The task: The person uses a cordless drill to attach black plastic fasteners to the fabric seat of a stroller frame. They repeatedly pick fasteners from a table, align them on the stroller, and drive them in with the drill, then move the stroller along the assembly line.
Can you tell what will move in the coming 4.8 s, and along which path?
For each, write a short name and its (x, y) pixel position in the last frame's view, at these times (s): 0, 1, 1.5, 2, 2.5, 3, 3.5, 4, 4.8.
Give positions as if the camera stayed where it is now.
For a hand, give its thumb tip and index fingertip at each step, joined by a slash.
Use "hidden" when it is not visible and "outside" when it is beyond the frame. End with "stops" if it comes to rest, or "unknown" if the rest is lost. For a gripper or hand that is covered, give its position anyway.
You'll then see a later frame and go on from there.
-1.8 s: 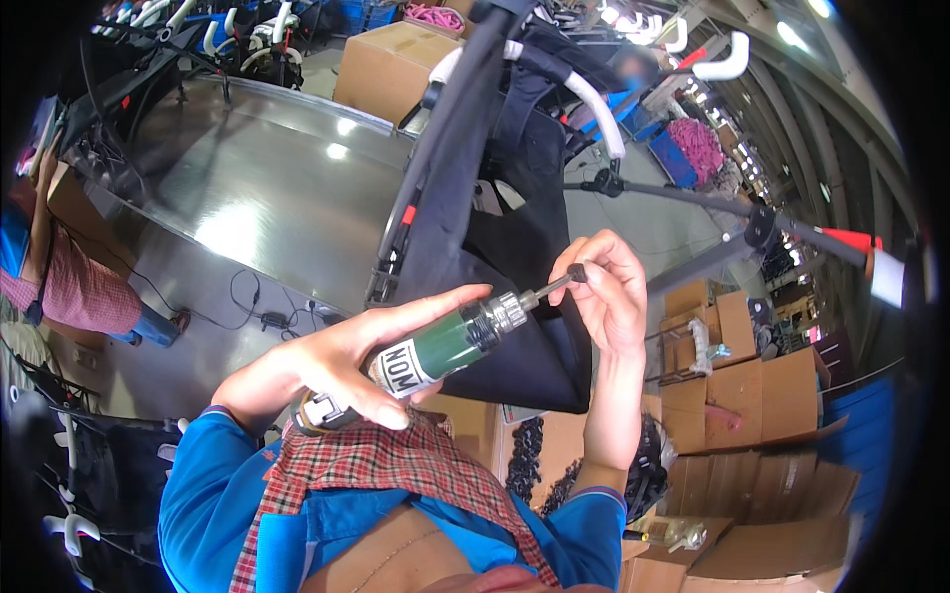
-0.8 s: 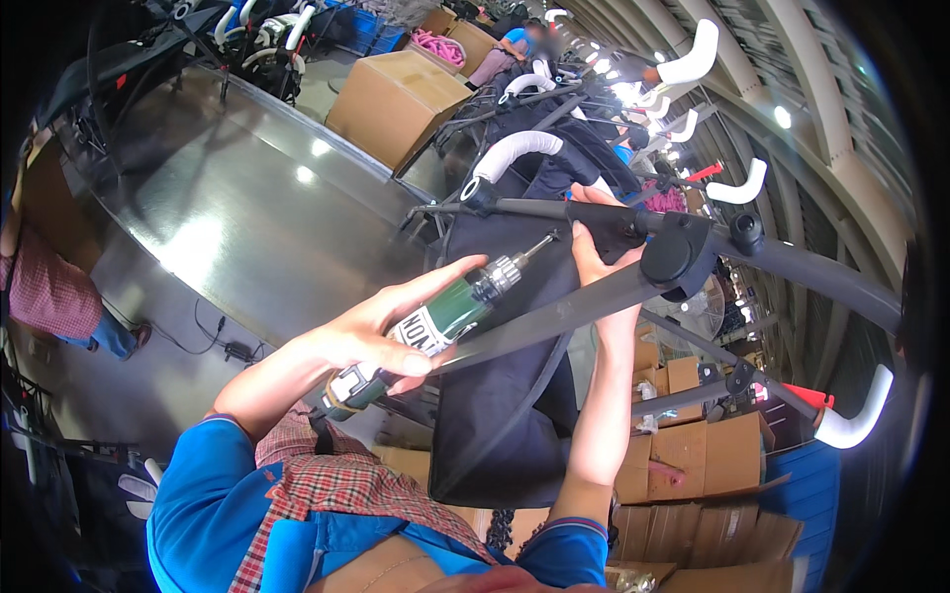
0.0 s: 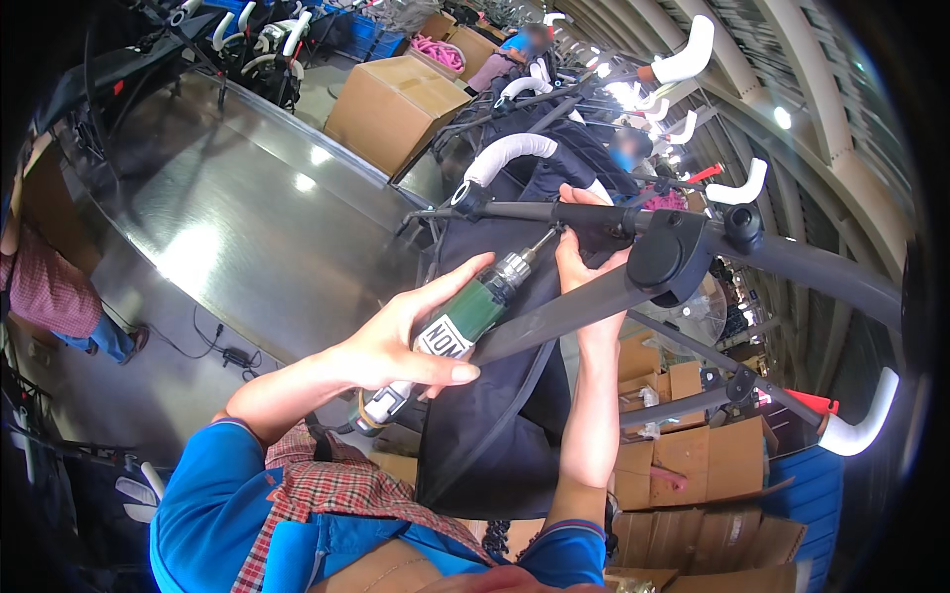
green cordless drill: (457, 326) (346, 362) (274, 475) (306, 431) (377, 480) (378, 489) (367, 482) (332, 417) (390, 365)
black stroller frame with fabric seat: (512, 304) (506, 320) (456, 322) (227, 177) (227, 146) stops
left hand: (472, 377)/(488, 261) (353, 357)/(360, 312) (308, 438)/(304, 420) (317, 427)/(312, 410) (402, 480)/(392, 460) (396, 488)/(380, 470) (387, 480)/(370, 460) (351, 416)/(339, 400) (399, 366)/(387, 362)
right hand: (569, 228)/(577, 191) (716, 414)/(718, 399) (505, 337)/(489, 334) (338, 296)/(354, 262) (481, 502)/(495, 489) (484, 508)/(498, 492) (481, 509)/(493, 497) (504, 497)/(513, 488) (545, 445)/(550, 439)

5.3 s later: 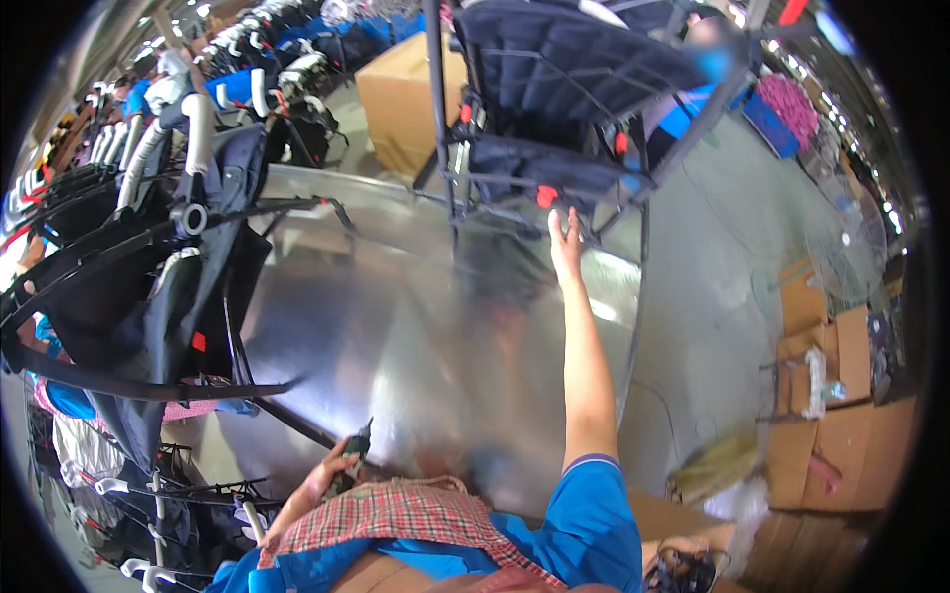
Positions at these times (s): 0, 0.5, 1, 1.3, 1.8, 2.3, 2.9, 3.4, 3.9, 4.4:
green cordless drill: (353, 452) (347, 455) (357, 520) (384, 577) outside outside outside outside stops
black stroller frame with fabric seat: (549, 111) (542, 205) (430, 413) (404, 421) stops
left hand: (354, 456)/(358, 435) (348, 453)/(360, 432) (355, 532)/(375, 501) (370, 592)/(409, 556) outside outside outside outside outside outside
right hand: (553, 212)/(571, 206) (490, 322)/(512, 317) (411, 517)/(441, 513) outside outside outside outside outside outside outside

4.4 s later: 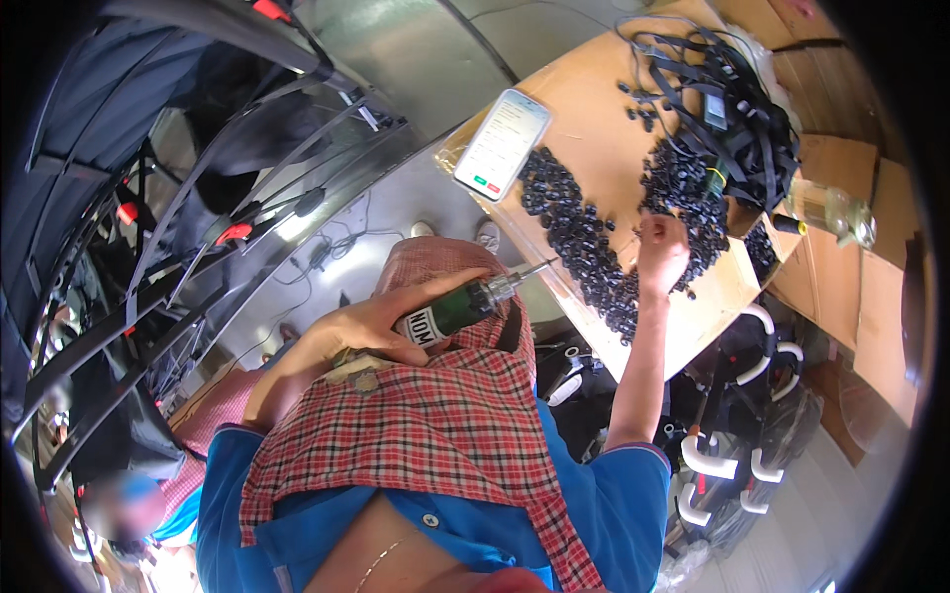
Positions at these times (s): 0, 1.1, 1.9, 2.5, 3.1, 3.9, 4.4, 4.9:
green cordless drill: (448, 314) (442, 308) (227, 354) (200, 380) (215, 369) (210, 400) stops
black stroller frame with fabric seat: (163, 148) (163, 148) (163, 148) (169, 60) (150, 99) (149, 94) (220, 41) (181, 56)
small black plastic fastener: (644, 225) (539, 221) (199, 247) (153, 297) (174, 284) (172, 315) (175, 309) (158, 315)
left hand: (427, 370)/(478, 273) (440, 364)/(469, 257) (230, 421)/(221, 293) (206, 439)/(197, 316) (219, 428)/(208, 317) (217, 455)/(195, 344) (205, 452)/(202, 332) (223, 454)/(191, 348)
right hand: (644, 214)/(651, 221) (542, 233)/(545, 211) (224, 280)/(188, 247) (133, 200)/(141, 168) (159, 302)/(155, 285) (179, 281)/(155, 250) (241, 134)/(254, 105) (121, 193)/(153, 157)

